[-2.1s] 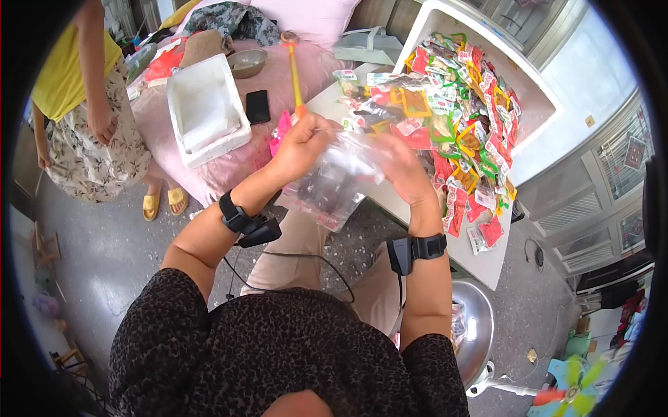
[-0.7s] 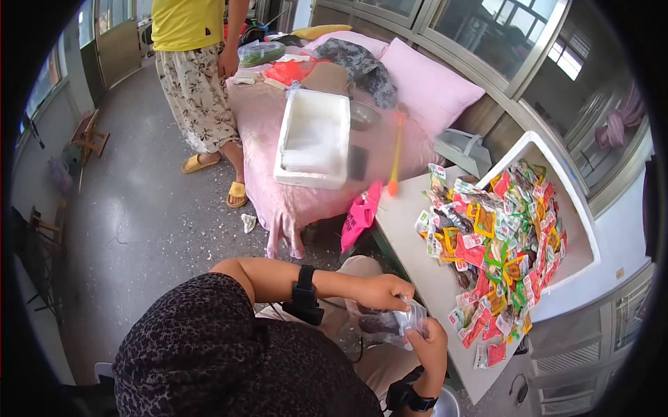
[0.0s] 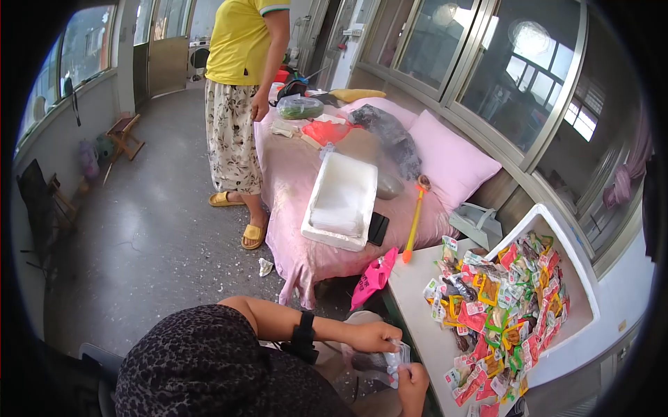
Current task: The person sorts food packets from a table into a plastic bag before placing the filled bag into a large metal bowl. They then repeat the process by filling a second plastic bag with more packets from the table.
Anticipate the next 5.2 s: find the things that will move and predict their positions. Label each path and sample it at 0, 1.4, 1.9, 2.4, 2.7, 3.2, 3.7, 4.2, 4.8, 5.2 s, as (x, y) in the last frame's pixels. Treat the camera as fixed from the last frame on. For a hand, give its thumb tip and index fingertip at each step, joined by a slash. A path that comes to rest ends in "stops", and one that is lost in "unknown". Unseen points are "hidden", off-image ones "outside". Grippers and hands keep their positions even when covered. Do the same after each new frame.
right hand: (399, 369)/(402, 371) (403, 369)/(403, 366) (396, 371)/(401, 373) (382, 364)/(392, 365) (383, 365)/(392, 368) (385, 366)/(393, 370) (386, 366)/(393, 369) (388, 368)/(396, 371) stops

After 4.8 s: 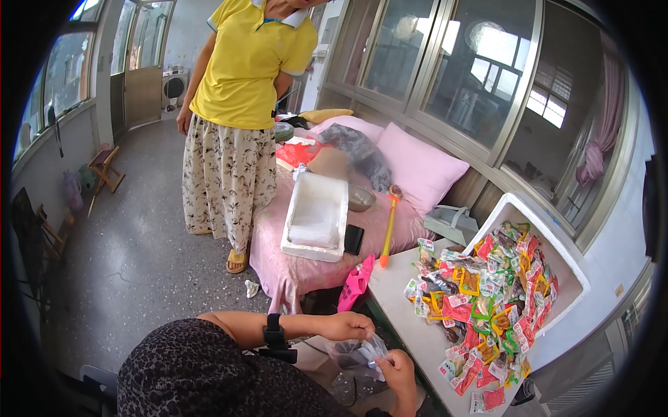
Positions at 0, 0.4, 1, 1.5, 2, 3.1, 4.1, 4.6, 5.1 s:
clear plastic bag of dark packets: (359, 355) (358, 357) (359, 358) (360, 362) (364, 365) outside outside outside outside
left hand: (368, 338)/(369, 338) (368, 338)/(368, 339) (370, 337)/(375, 335) (374, 270)/(376, 265) (370, 356)/(379, 358) (381, 341)/(383, 341) (377, 338)/(379, 337) (380, 340)/(380, 340) (374, 326)/(376, 326)
right hand: (377, 360)/(385, 364) (377, 361)/(385, 366) (376, 363)/(384, 366) (379, 368)/(387, 371) (385, 367)/(393, 371) outside outside outside (429, 405)/(430, 405)

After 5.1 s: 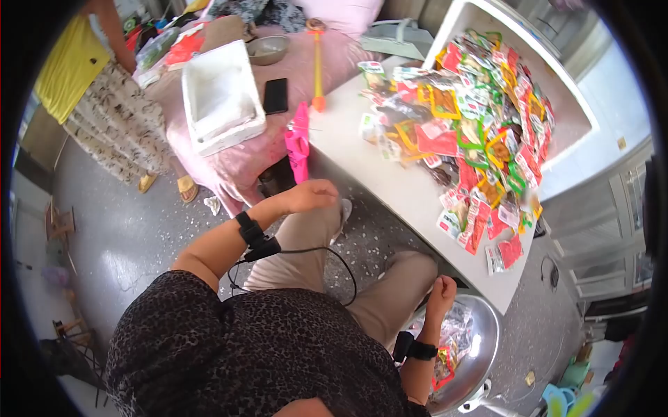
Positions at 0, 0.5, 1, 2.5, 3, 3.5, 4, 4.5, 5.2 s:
clear plastic zip bag: hidden hidden hidden (334, 193) (339, 204) (348, 184) (387, 147) (374, 170) (373, 178)
left hand: (331, 200)/(335, 198) (253, 121)/(252, 112) (219, 112)/(219, 114) (355, 213)/(355, 211) (341, 210)/(344, 202) (364, 190)/(366, 187) (379, 171)/(380, 168) (382, 192)/(383, 191) (397, 205)/(396, 206)
right hand: (440, 280)/(441, 278) (416, 268)/(421, 265) (415, 268)/(418, 263) (369, 210)/(362, 210) (366, 207)/(361, 209) (392, 190)/(391, 188) (468, 222)/(479, 218) (477, 236)/(480, 233) (479, 249)/(483, 239)

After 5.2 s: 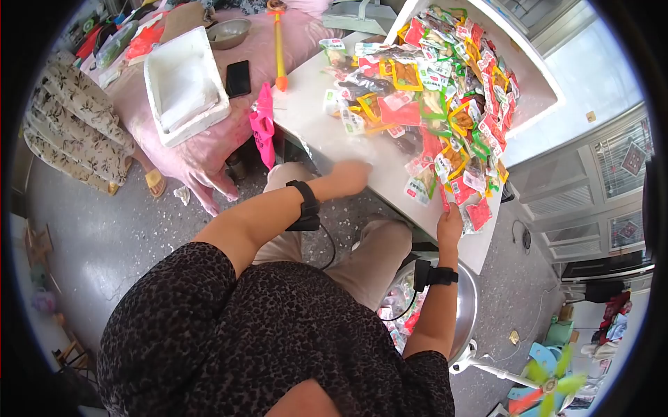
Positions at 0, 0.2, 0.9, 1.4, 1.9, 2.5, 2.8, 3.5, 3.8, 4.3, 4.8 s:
clear plastic zip bag: (339, 151) (341, 155) (340, 158) (343, 160) (356, 168) (371, 160) (368, 154) (364, 153) (367, 154) (366, 158) (367, 161)
red food packet: (445, 198) (450, 199) (389, 207) (368, 176) (363, 173) (372, 154) (370, 154) (369, 152) (370, 155) stops
red food packet: (478, 214) (478, 214) (478, 214) (478, 214) (478, 214) (478, 214) (480, 209) (486, 200) (434, 214) (414, 213) (405, 207)
left hand: (364, 176)/(363, 176) (366, 180)/(365, 181) (376, 175)/(373, 174) (381, 189)/(380, 186) (390, 196)/(389, 194) (384, 185)/(386, 181) (381, 187)/(386, 182) (384, 185)/(387, 181) (387, 185)/(389, 182) (390, 184)/(388, 184) (392, 191)/(391, 188)
right hand: (448, 213)/(450, 203) (455, 210)/(458, 201) (401, 203)/(397, 200) (389, 192)/(388, 191) (394, 193)/(393, 193) (459, 201)/(468, 199) (466, 214)/(480, 214) (494, 220)/(495, 216) (447, 230)/(453, 230) (431, 230)/(431, 228) (413, 210)/(416, 202)

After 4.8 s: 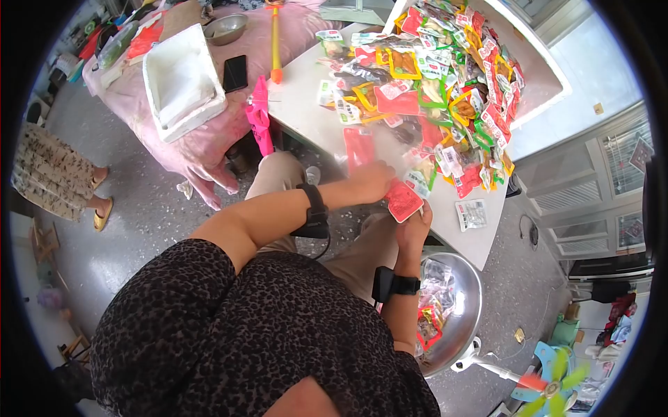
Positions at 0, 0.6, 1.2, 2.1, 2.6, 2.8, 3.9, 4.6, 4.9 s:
red food packet: (402, 199) (372, 170) (366, 156) (366, 151) (368, 154) (369, 154) (376, 170) (366, 153) (366, 156)
red food packet: (430, 132) (430, 132) (430, 132) (433, 128) (434, 164) (436, 170) (410, 156) (419, 213) (407, 217)
left hand: (388, 182)/(386, 179) (395, 191)/(392, 188) (392, 188)/(392, 185) (388, 183)/(390, 182) (391, 181)/(399, 172) (393, 185)/(407, 171) (389, 159)/(393, 153) (385, 183)/(384, 181) (386, 189)/(386, 186)
right hand: (410, 202)/(414, 193) (399, 194)/(396, 189) (390, 183)/(387, 176) (425, 139)/(430, 135) (449, 168)/(449, 169) (449, 181)/(450, 181) (416, 162)/(421, 155) (437, 226)/(437, 219) (423, 222)/(422, 213)

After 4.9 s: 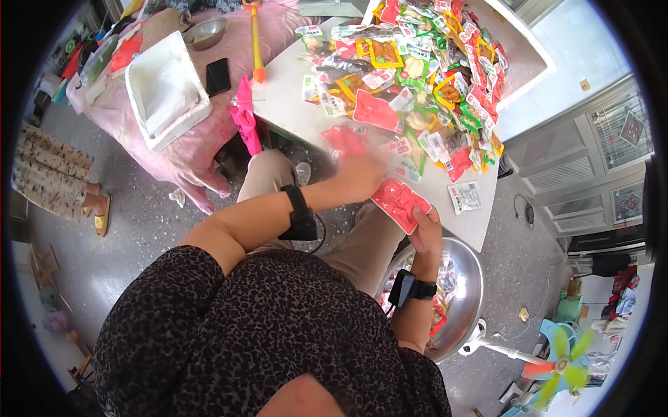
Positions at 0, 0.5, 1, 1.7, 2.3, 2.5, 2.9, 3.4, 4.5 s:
clear plastic zip bag: (353, 146) (360, 160) (358, 163) (363, 164) (365, 139) (356, 134) (359, 137) (360, 137) (353, 147)
red food packet: (341, 141) (342, 149) (341, 155) (342, 159) (336, 151) (334, 147) (336, 149) (336, 153) (337, 160)
red food packet: (354, 146) (353, 160) (350, 164) (352, 165) (346, 156) (343, 151) (345, 153) (344, 157) hidden
red food packet: (400, 203) (369, 166) (364, 160) (368, 158) (361, 147) (358, 141) (360, 143) (359, 148) (352, 159)
left hand: (377, 177)/(376, 174) (379, 199)/(381, 192) (388, 208)/(391, 202) (377, 214)/(383, 198) (345, 145)/(353, 134) (347, 121)/(354, 115) (352, 118)/(358, 114) (355, 116)/(362, 118) (361, 123)/(373, 124)
right hand: (416, 207)/(415, 198) (385, 182)/(379, 172) (386, 190)/(386, 185) (401, 187)/(403, 178) (402, 128)/(398, 125) (405, 122)/(402, 122) (405, 131)/(403, 126) (404, 127)/(401, 111) (374, 136)/(377, 136)

